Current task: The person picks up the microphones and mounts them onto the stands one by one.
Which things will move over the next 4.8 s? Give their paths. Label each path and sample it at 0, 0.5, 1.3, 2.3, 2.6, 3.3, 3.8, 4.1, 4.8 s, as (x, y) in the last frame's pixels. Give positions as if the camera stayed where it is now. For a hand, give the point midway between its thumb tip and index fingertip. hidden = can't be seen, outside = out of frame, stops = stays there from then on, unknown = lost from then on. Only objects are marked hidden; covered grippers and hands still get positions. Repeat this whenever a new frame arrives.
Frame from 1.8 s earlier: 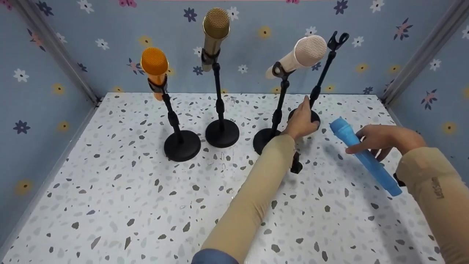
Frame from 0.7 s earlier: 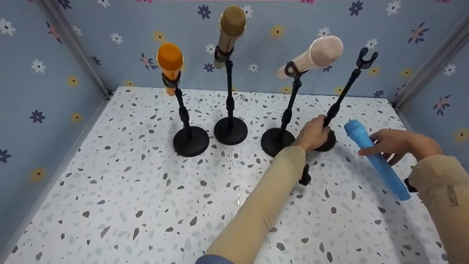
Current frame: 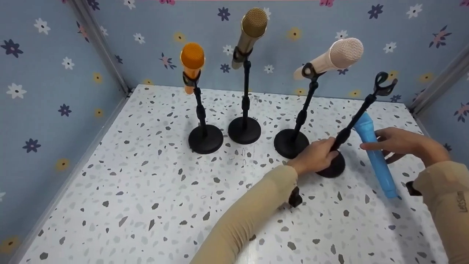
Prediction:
blue microphone: (376, 154) (360, 155) (341, 157) (328, 154) (331, 156) (339, 145) (332, 137) (319, 127) (323, 86)
black microphone stand: (347, 131) (337, 140) (290, 134) (264, 123) stops
left hand: (330, 147) (320, 159) (277, 157) (258, 140) (257, 142) (256, 136) (262, 126) (264, 126) (267, 108)
right hand: (361, 137) (346, 140) (324, 144) (310, 146) (312, 148) (320, 141) (316, 135) (308, 127) (305, 90)

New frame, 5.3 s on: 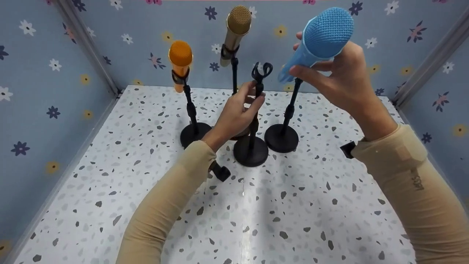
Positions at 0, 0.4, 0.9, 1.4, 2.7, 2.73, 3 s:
blue microphone: (317, 44) (343, 33) (319, 37) (311, 45) (295, 39) (295, 39) (290, 39)
right hand: (291, 50) (307, 34) (289, 37) (278, 50) (270, 41) (269, 41) (263, 46)

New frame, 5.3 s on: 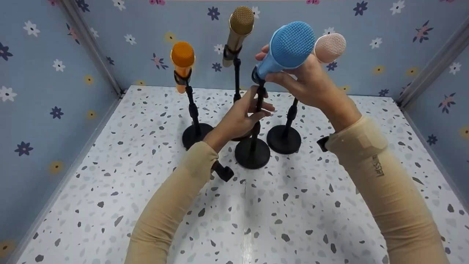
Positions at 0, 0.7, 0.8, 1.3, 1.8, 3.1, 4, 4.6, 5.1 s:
blue microphone: (284, 51) (281, 52) (280, 52) (280, 56) (279, 51) (270, 62) stops
right hand: (259, 61) (257, 64) (256, 64) (269, 54) (267, 55) (261, 64) (278, 73) (279, 111) (262, 136)

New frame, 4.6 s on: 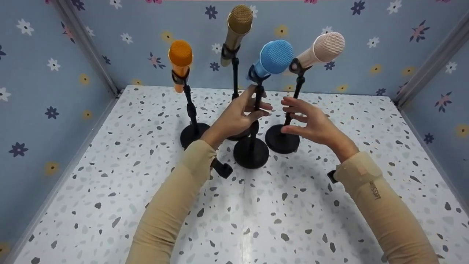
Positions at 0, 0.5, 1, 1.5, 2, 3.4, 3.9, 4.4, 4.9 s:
left hand: (260, 101) (259, 102) (259, 102) (259, 102) (260, 102) (255, 120) stops
right hand: (278, 110) (261, 136) (254, 149) stops

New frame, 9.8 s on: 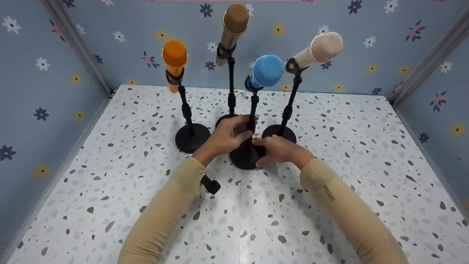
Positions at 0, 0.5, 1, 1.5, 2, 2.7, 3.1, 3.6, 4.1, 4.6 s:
blue microphone: (265, 73) (265, 73) (265, 73) (265, 73) (265, 73) (265, 73) (265, 73) (262, 73) (272, 69) (291, 53)
black microphone stand: (251, 122) (252, 123) (251, 123) (252, 123) (251, 122) (251, 122) (251, 122) (251, 122) (260, 119) (271, 104)
pale pink microphone on black stand: (292, 98) (292, 98) (292, 98) (292, 98) (292, 98) (292, 98) (292, 98) (292, 98) (302, 97) (316, 94)
left hand: (250, 123) (253, 123) (252, 124) (254, 125) (253, 126) (244, 131) (235, 151) (240, 151) (249, 146) (259, 132)
right hand: (249, 150) (248, 150) (249, 151) (249, 150) (248, 150) (249, 150) (248, 150) (249, 150) (256, 146) (267, 132)

